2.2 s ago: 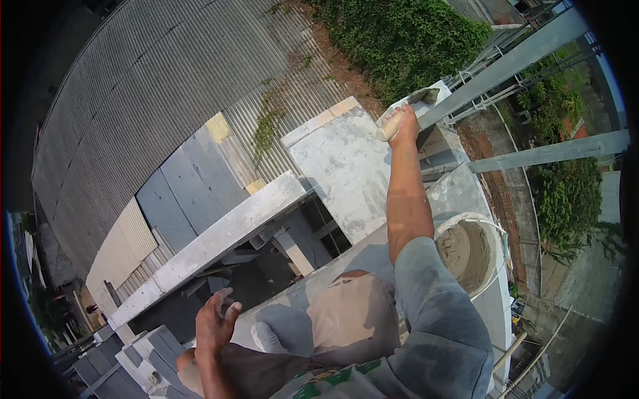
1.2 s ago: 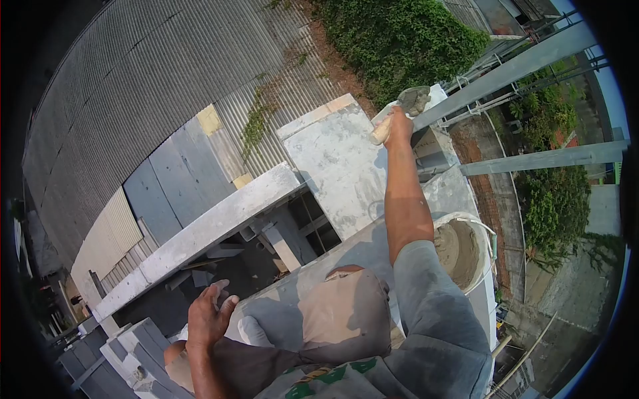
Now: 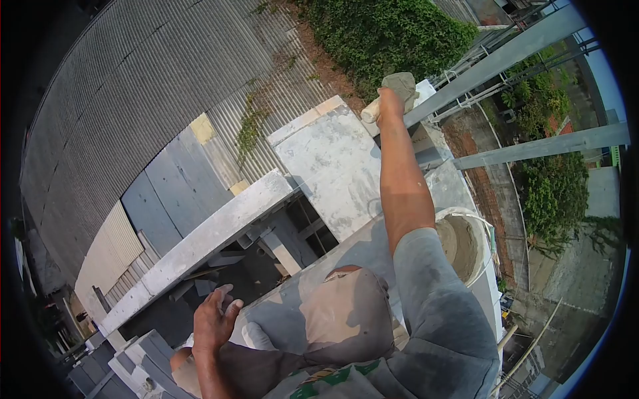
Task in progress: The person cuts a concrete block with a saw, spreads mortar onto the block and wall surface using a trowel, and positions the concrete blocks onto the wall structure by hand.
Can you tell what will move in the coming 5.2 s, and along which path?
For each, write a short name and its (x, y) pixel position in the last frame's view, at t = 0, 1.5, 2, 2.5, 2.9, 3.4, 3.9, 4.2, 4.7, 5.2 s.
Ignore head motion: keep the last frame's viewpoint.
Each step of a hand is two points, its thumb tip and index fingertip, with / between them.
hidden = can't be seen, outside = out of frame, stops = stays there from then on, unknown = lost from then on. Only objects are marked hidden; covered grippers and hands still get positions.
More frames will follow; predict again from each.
mortar trowel with wooden handle: (393, 96) (386, 114) (385, 126) (389, 106) (385, 121) (363, 145) (278, 199) (297, 212) (293, 186) (285, 176)
left hand: (241, 305)/(230, 288) (243, 303)/(232, 287) (245, 302)/(234, 286) (248, 300)/(237, 282) (251, 298)/(241, 279) (251, 294)/(240, 276) (253, 295)/(239, 280) (251, 297)/(237, 278) (254, 307)/(240, 288) (258, 302)/(244, 282)
right hand: (381, 89)/(380, 94) (383, 109)/(374, 111) (375, 131)/(374, 130) (379, 109)/(383, 111) (375, 130)/(377, 132) (363, 166)/(365, 166) (305, 220)/(302, 202) (321, 235)/(321, 219) (328, 216)/(321, 199) (316, 187)/(315, 185)

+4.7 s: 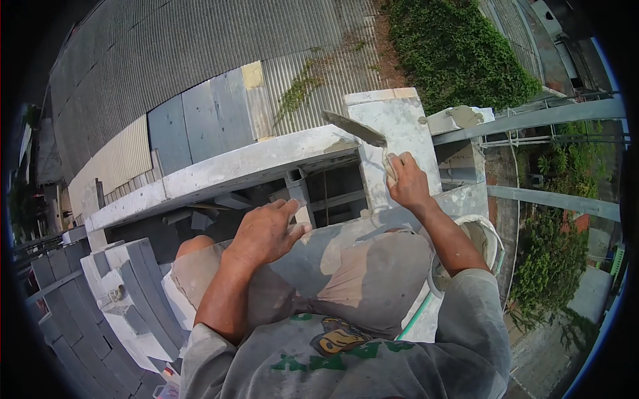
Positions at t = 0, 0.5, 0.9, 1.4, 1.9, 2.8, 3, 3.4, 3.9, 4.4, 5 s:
mortar trowel with wooden handle: (371, 139) (355, 132) (411, 121) (480, 268) (459, 255) (463, 287) (474, 266) (401, 158) (367, 144) (363, 152) (373, 158)
left hand: (305, 229)/(296, 206) (312, 225)/(302, 202) (322, 210)/(314, 189) (345, 200)/(340, 182) (346, 201)/(340, 185) (352, 191)/(348, 176) (351, 199)/(339, 188) (337, 220)/(317, 207) (318, 237)/(305, 219) (317, 236)/(307, 214) (319, 235)/(311, 212)
right hand: (391, 177)/(391, 160) (379, 153)/(379, 150) (411, 164)/(420, 152) (481, 299)/(487, 294) (459, 274)/(462, 274) (451, 307)/(445, 310) (461, 289)/(458, 292) (419, 185)/(426, 177) (390, 166)/(392, 160) (374, 172)/(382, 176) (382, 178)/(390, 180)

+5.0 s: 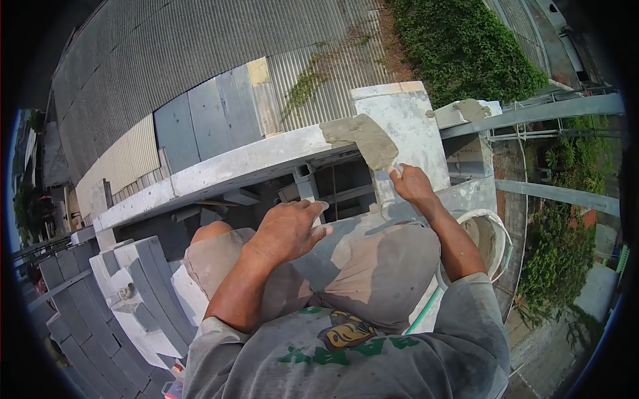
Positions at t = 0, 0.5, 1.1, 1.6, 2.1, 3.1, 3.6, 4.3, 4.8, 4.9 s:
mortar trowel with wooden handle: (381, 153) (336, 161) (414, 141) (455, 125) (469, 107) (463, 124) (453, 125) (339, 158) (357, 179) (351, 164)
right hand: (390, 172)/(398, 174) (351, 174)/(360, 180) (416, 160)/(409, 168) (448, 131)/(441, 137) (460, 99)/(457, 103) (452, 133)/(448, 138) (450, 140)/(441, 143) (358, 180)/(365, 173) (380, 203)/(386, 195) (370, 187)/(377, 181)

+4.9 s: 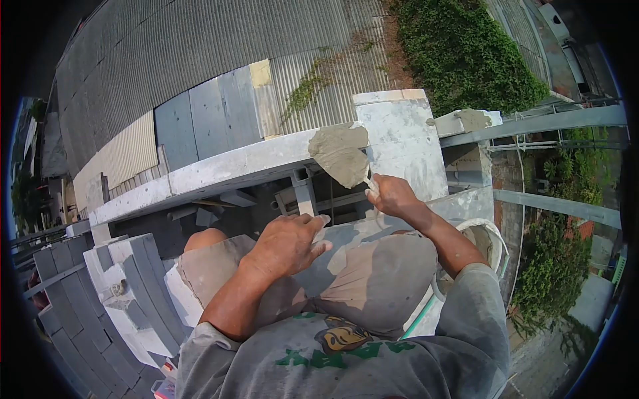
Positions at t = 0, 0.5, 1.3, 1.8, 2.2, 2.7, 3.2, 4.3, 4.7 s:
mortar trowel with wooden handle: (350, 170) (382, 151) (402, 139) (360, 109) (349, 105) (330, 101) (435, 101) (451, 107) (451, 122)
left hand: (327, 247)/(322, 220) (332, 240)/(327, 213) (333, 236)/(327, 212) (330, 236)/(323, 212) (316, 249)/(309, 223) (312, 247)/(307, 216) (322, 240)/(314, 212) (333, 232)/(323, 211) (335, 226)/(326, 203)
right hand: (369, 193)/(376, 187) (391, 178)/(401, 174) (409, 172)/(418, 160) (390, 129)/(388, 122) (380, 110)/(375, 106) (359, 116)/(362, 107) (421, 105)/(422, 110) (439, 120)/(445, 123) (449, 140)/(452, 143)

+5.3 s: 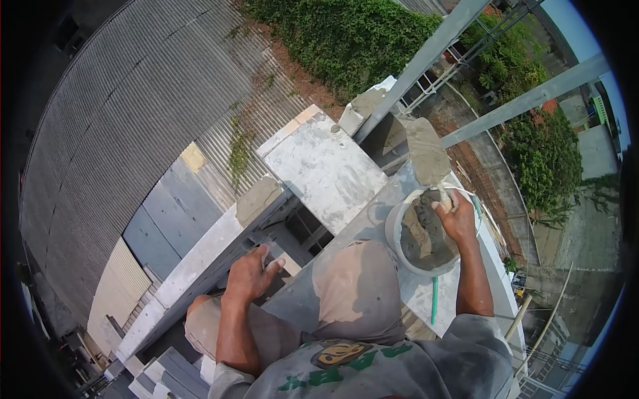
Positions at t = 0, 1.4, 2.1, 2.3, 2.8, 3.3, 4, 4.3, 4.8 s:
small white concrete block offcut: hidden outside outside outside (228, 391) stops
long machete-like saw blade: hidden outside outside outside outside outside (208, 378) (209, 378) hidden
left hand: (282, 263)/(270, 247) outside outside outside (248, 396)/(224, 396) outside outside outside outside
right hand: (434, 206)/(444, 195) (202, 288)/(198, 280) (167, 387)/(159, 381) (175, 396)/(164, 388) (172, 394)/(162, 390) (196, 391)/(190, 391) (189, 365)/(183, 360) (173, 358)/(171, 354) (168, 389)/(153, 377)

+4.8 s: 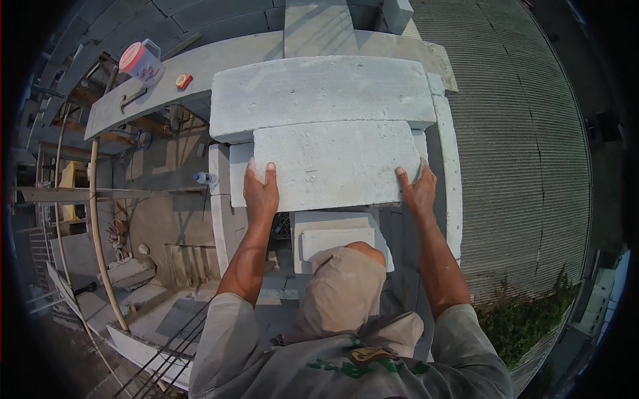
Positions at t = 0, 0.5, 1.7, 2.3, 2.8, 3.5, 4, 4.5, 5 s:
long white concrete block: (321, 93) (321, 93) (321, 93) (323, 93) (326, 98) (332, 55) (372, 55) (519, 241) outside
left hand: (270, 166)/(250, 163) (284, 172)/(251, 162) (186, 177)/(181, 203) (206, 99)/(217, 117) (197, 122)/(195, 150) (246, 100)/(248, 57) (247, 78)/(263, 42) (418, 85)/(465, 82) (508, 364)/(524, 354)
right hand: (403, 172)/(425, 161) (397, 170)/(412, 166) (445, 143)/(455, 150) (427, 92)/(430, 119) (436, 72)/(455, 91) (400, 88)/(379, 60) (435, 92)/(413, 65) (491, 321)/(511, 276) outside

